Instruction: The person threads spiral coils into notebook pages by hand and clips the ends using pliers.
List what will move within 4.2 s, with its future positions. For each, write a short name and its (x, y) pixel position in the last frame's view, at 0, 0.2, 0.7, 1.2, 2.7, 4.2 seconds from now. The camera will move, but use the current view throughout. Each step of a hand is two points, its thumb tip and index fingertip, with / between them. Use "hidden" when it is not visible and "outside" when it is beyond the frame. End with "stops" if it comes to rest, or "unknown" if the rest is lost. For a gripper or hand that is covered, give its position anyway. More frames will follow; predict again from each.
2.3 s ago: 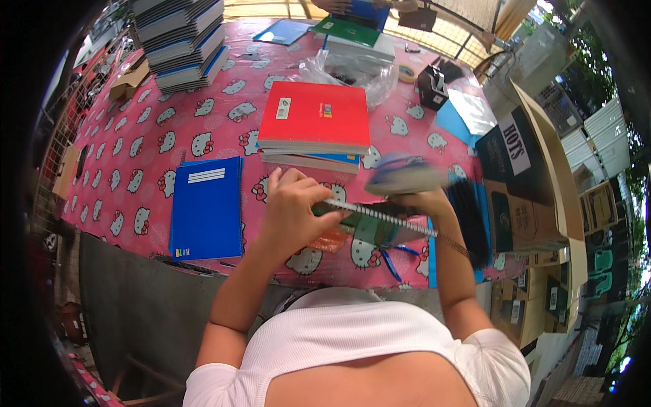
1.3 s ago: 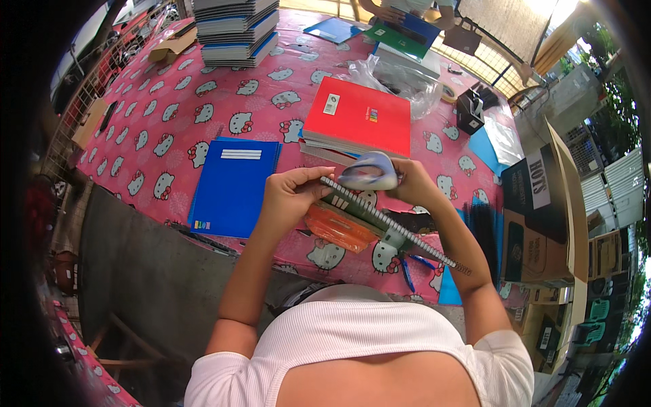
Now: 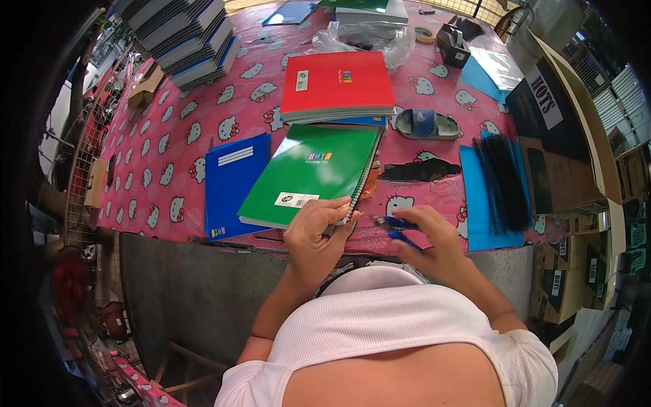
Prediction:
green notebook: (313, 173) (315, 175) (305, 158) (238, 202) stops
red notebook: (337, 83) (337, 83) (337, 83) (337, 83) (337, 85) (332, 169)
blue-handled pliers: (397, 227) (380, 232) (406, 215) (422, 221) stops
orange-wrapped wooden holder: (371, 179) (371, 179) (371, 179) (371, 179) (349, 206) (374, 200)
black spiral coil: (366, 173) (370, 174) (291, 153) (188, 212) (188, 212) hidden
left hand: (355, 216)/(344, 212) (354, 218)/(351, 212) (256, 208)/(240, 216) (208, 230)/(198, 233) (325, 213)/(345, 182) (408, 184)/(415, 146)
right hand: (396, 237)/(401, 206) (383, 246)/(382, 213) (396, 229)/(396, 214) (306, 127)/(297, 119) (293, 126)/(274, 119) (430, 176)/(430, 168)

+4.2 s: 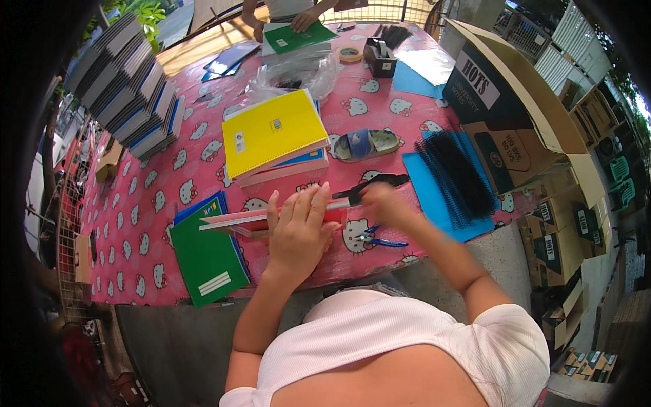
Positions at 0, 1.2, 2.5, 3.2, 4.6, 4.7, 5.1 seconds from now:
red notebook: (267, 220) (261, 211) (244, 228) (252, 235) (230, 265) stops
blue and gray sandal: (366, 144) (366, 144) (404, 140) (335, 190) (236, 215) (253, 207) (277, 147)
black spiral coil: hidden (386, 191) (351, 219) (338, 221) (261, 238) (244, 261) (235, 255)
left hand: (328, 221)/(322, 186) (334, 201)/(329, 190) (315, 227)/(299, 219) (288, 230)/(275, 219) (222, 253)/(199, 239) (217, 253)/(195, 240) (206, 259)/(194, 247)
right hand: (369, 200)/(367, 193) (362, 200)/(358, 187) (365, 155)/(361, 141) (338, 204)/(325, 185) (261, 223)/(240, 210) (259, 227)/(241, 215) (288, 167)/(288, 152)

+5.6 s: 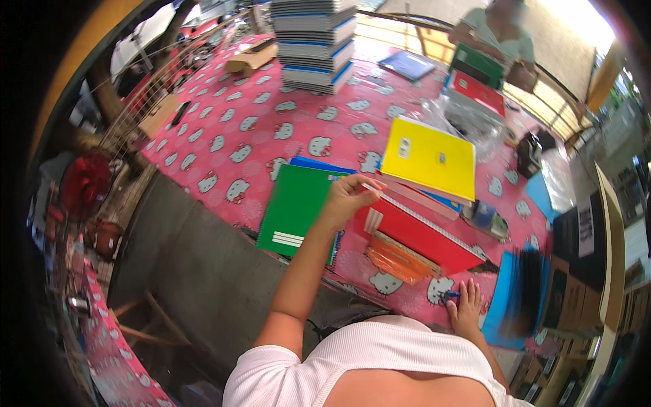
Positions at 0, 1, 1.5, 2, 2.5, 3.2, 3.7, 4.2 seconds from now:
red notebook: (419, 232) (505, 237) (316, 219) (323, 206) (320, 198) stops
yellow notebook: (430, 159) (430, 159) (430, 159) (430, 159) (430, 159) (444, 148) (445, 171) (427, 220)
blue-handled pliers: (452, 297) (455, 246) (462, 289) stops
black spiral coil: (425, 220) (524, 226) (340, 206) (360, 213) (369, 181) hidden hidden hidden
left hand: (377, 192)/(375, 184) (482, 220)/(487, 214) (301, 108)/(298, 121) (346, 203)/(333, 181) (401, 199)/(396, 180) (394, 169)/(389, 153) (430, 166)/(427, 149) (418, 213)/(406, 187)
right hand: (450, 300)/(465, 281) (494, 267)/(476, 254) (459, 223)/(464, 212) (395, 160)/(387, 152) (396, 159)/(385, 153) (410, 145)/(402, 133) (508, 208)/(539, 187) (466, 254)/(472, 242)

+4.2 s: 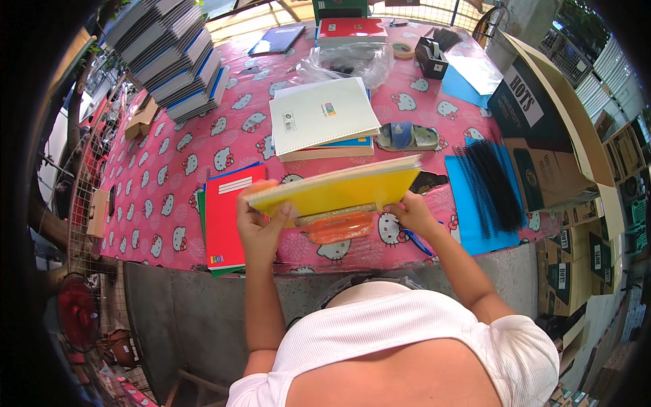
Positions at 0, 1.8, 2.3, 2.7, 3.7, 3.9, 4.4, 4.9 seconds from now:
yellow notebook: (338, 190) (335, 195) (333, 202) (334, 203) (335, 214) (333, 220) (334, 228) (332, 231)
blue and gray sandal: (408, 136) (408, 136) (408, 136) (402, 127) (409, 193) (437, 185) (387, 193) (375, 177)
black spiral coil: hidden (457, 194) (463, 197) (436, 187) (412, 223) (404, 231) (382, 223) (366, 219)
left hand: (287, 201)/(265, 184) (402, 197)/(396, 188) (396, 197)/(390, 187) (392, 198)/(389, 189) (379, 224)/(372, 211) (365, 226)/(355, 213) (349, 231)/(341, 219) (323, 229)/(310, 216)
right hand: (387, 205)/(387, 190) (425, 202)/(421, 189) (411, 195)/(418, 181) (420, 146)/(422, 129) (415, 207)/(408, 193) (418, 213)/(414, 193) (396, 208)/(395, 193) (375, 196)/(368, 180)

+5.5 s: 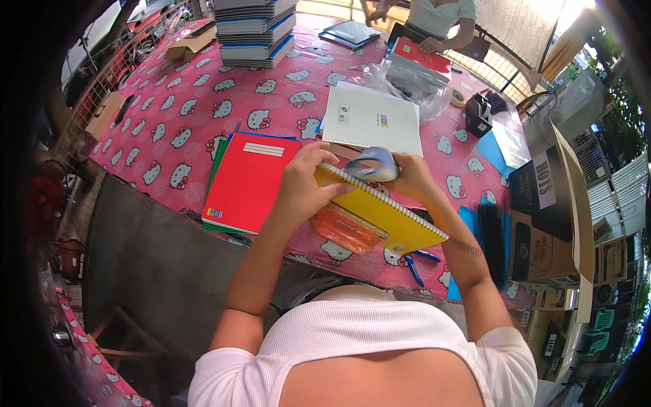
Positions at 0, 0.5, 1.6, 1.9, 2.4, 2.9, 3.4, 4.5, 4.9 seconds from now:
yellow notebook: (380, 213) (366, 218) (427, 177) (416, 182) (242, 177) (255, 170) stops
white notebook: (373, 121) (373, 121) (373, 121) (373, 121) (373, 121) (373, 121) (378, 122) (383, 127) (372, 175)
blue and gray sandal: (372, 166) (379, 143) (454, 169) stops
blue-handled pliers: (416, 263) (416, 263) (435, 213) (415, 228) (431, 248) stops
orange-wrapped wooden holder: (347, 228) (347, 228) (347, 228) (347, 228) (347, 228) (347, 228) (364, 212) (379, 182) (379, 182)
black spiral coil: (397, 207) (369, 206) (464, 164) (450, 169) (207, 162) (224, 160) stops
left hand: (341, 188)/(332, 163) (299, 184)/(297, 162) (451, 170)/(450, 166) (431, 175)/(432, 171) (190, 197)/(190, 204) (347, 216)/(343, 184) (345, 196)/(365, 181) (358, 95)/(359, 85) (352, 143)/(345, 125)
right hand: (386, 181)/(380, 162) (385, 158)/(391, 140) (453, 224)/(479, 192) (451, 220)/(432, 211) (413, 199)/(423, 188) (329, 134)/(319, 125) (332, 132)/(320, 122) (470, 141)/(495, 125) (408, 206)/(412, 196)

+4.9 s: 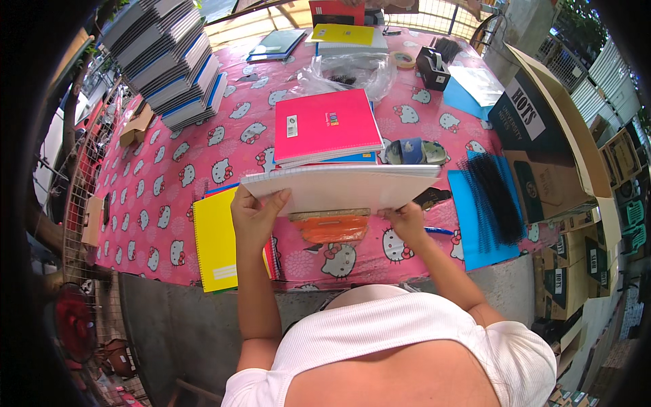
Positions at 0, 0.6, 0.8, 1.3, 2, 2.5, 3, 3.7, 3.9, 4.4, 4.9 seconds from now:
white notebook: (341, 187) (330, 197) (326, 191) (329, 185) (331, 182) (310, 179) (327, 175) (368, 182) (332, 170) (314, 169) (329, 195)
black spiral coil: hidden hidden hidden hidden (502, 180) (507, 187) (521, 170) (491, 183) (465, 160) (444, 149) (439, 183)
left hand: (283, 191)/(270, 177) (393, 203)/(388, 159) (400, 194)/(402, 163) (408, 179)/(401, 169) (407, 170)/(398, 163) (380, 166)/(372, 158) (394, 161)/(387, 152) (451, 179)/(443, 170) (412, 156)/(402, 149) (381, 147)/(376, 138) (393, 192)/(386, 179)
right hand: (382, 211)/(382, 200) (397, 207)/(401, 194) (469, 166)/(477, 162) (452, 180)/(450, 163) (503, 151)/(500, 148) (520, 153)/(524, 149) (527, 147)/(525, 137) (471, 179)/(474, 169) (438, 160)/(437, 148) (405, 140)/(408, 128) (433, 154)/(433, 132)

